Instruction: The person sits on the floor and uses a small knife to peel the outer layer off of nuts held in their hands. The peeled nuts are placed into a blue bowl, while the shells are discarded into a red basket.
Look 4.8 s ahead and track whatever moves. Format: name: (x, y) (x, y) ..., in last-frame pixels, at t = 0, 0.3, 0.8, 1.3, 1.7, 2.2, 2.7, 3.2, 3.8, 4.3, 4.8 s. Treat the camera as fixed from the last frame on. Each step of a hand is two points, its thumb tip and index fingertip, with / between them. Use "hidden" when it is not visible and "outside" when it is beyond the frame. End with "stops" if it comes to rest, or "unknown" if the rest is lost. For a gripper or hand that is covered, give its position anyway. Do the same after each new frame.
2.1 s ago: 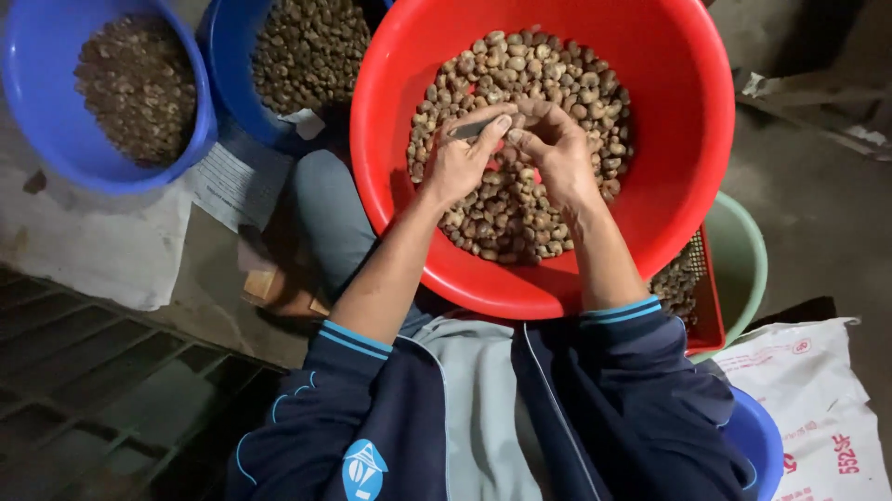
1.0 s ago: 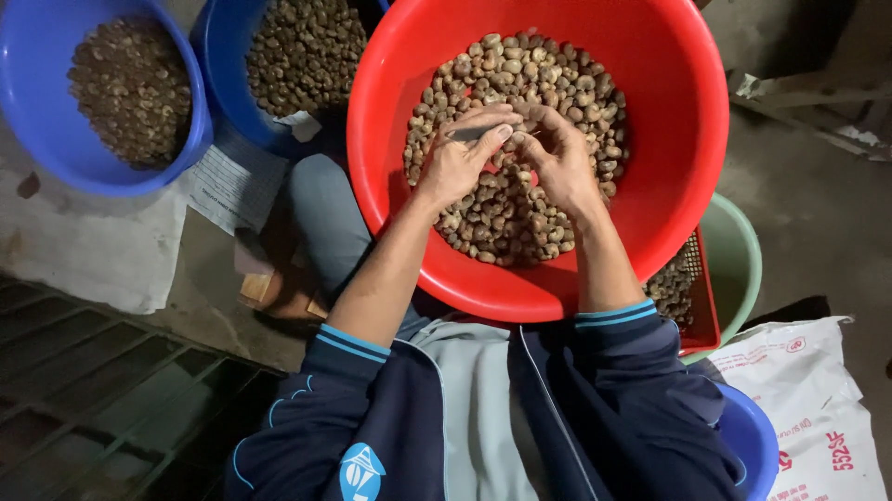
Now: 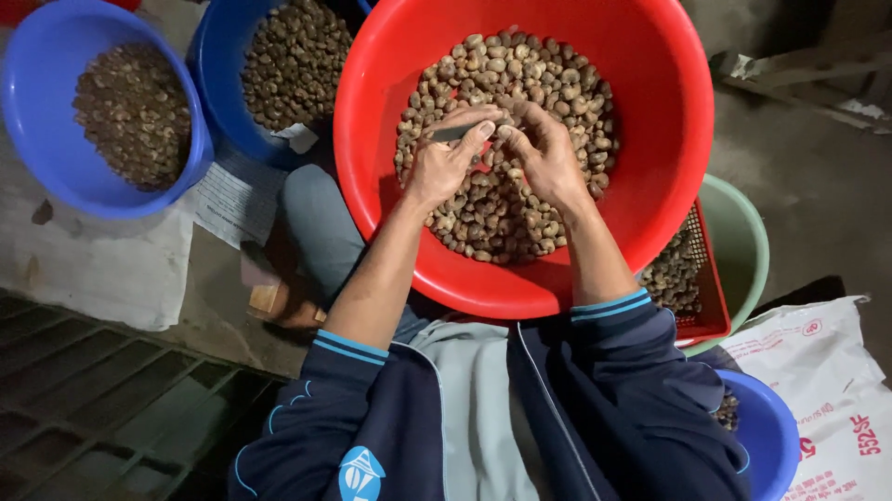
small dark knife: (454, 132) (457, 133) (453, 131) (454, 129) (450, 128) (444, 128) (449, 130) (448, 131) (449, 135) (434, 130) (443, 133)
left hand: (488, 122)/(501, 110) (490, 123)/(500, 113) (489, 123)/(498, 113) (489, 128)/(499, 111) (485, 125)/(493, 108) (480, 123)/(487, 107) (472, 128)/(478, 110) (470, 130)/(477, 112) (475, 127)/(478, 119) (465, 121)/(473, 105) (477, 127)/(489, 115)
right hand: (503, 122)/(503, 104) (493, 131)/(496, 114) (492, 130)/(497, 113) (503, 126)/(500, 103) (504, 127)/(505, 105) (511, 124)/(515, 103) (719, 219)/(737, 214) (723, 243)/(742, 236) (564, 156)/(571, 134) (506, 119)/(505, 102) (493, 126)/(494, 96)

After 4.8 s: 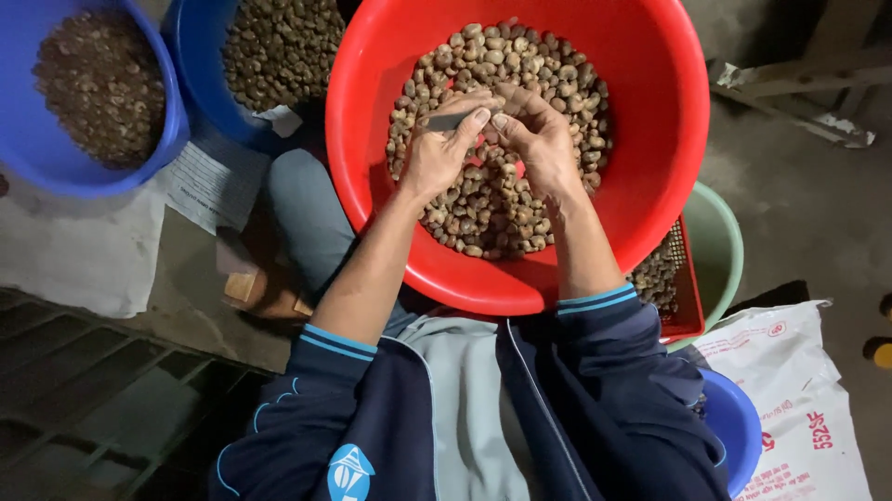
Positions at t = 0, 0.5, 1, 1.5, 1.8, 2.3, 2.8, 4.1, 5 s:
left hand: (484, 116)/(497, 105) (479, 113)/(486, 98) (489, 119)/(499, 108) (488, 117)/(497, 106) (487, 116)/(497, 103) (482, 111)/(491, 96) (478, 108)/(491, 98) (462, 110)/(466, 92) (462, 110)/(470, 102)
right hand: (500, 116)/(500, 86) (500, 118)/(498, 87) (492, 119)/(497, 89) (488, 119)/(495, 89) (491, 117)/(499, 89) (497, 121)/(497, 94) (496, 121)/(497, 92) (724, 212)/(731, 206) (563, 92)/(562, 64)

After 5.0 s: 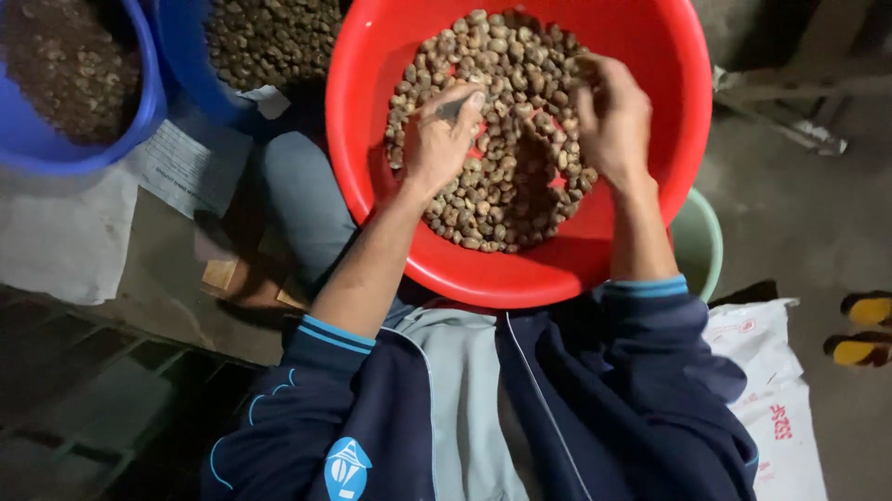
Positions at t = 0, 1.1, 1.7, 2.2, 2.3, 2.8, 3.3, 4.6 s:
left hand: (477, 103)/(484, 94) (496, 112)/(504, 93) (493, 110)/(506, 100) (497, 113)/(509, 104) (496, 112)/(508, 103) (487, 104)/(498, 92) (490, 110)/(503, 99) (486, 112)/(499, 97)
right hand: (581, 90)/(582, 61) (530, 106)/(523, 84) (509, 120)/(513, 86) (501, 122)/(512, 91) (501, 123)/(512, 91) (506, 121)/(504, 94) (515, 116)/(507, 93) (504, 117)/(500, 101)

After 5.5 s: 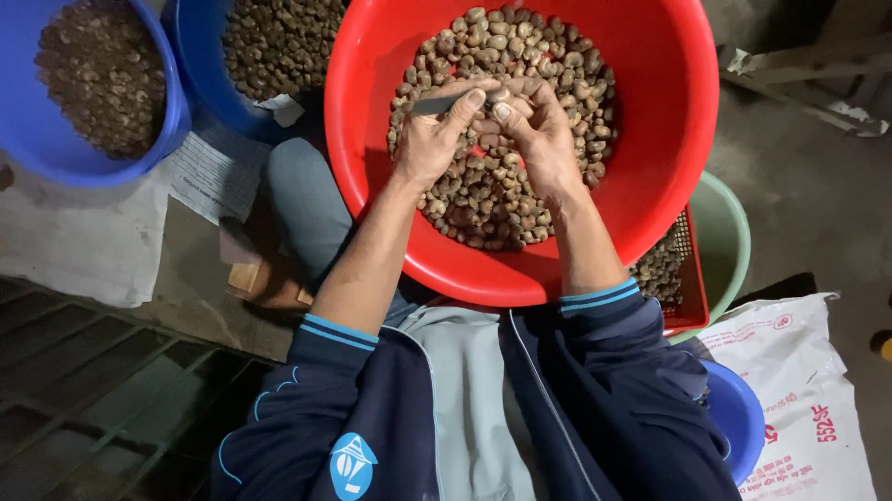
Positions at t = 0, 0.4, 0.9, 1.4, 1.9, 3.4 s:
small dark knife: (439, 104) (439, 102) (436, 102) (438, 104) (437, 101) (417, 95)
left hand: (478, 100)/(489, 83) (477, 97)/(490, 82) (475, 99)/(488, 83) (478, 99)/(491, 85) (470, 95)/(476, 79) (448, 77)/(450, 61)
right hand: (503, 110)/(506, 86) (500, 111)/(507, 87) (495, 108)/(514, 89) (498, 111)/(516, 89) (629, 119)/(656, 95) (488, 101)/(482, 84)

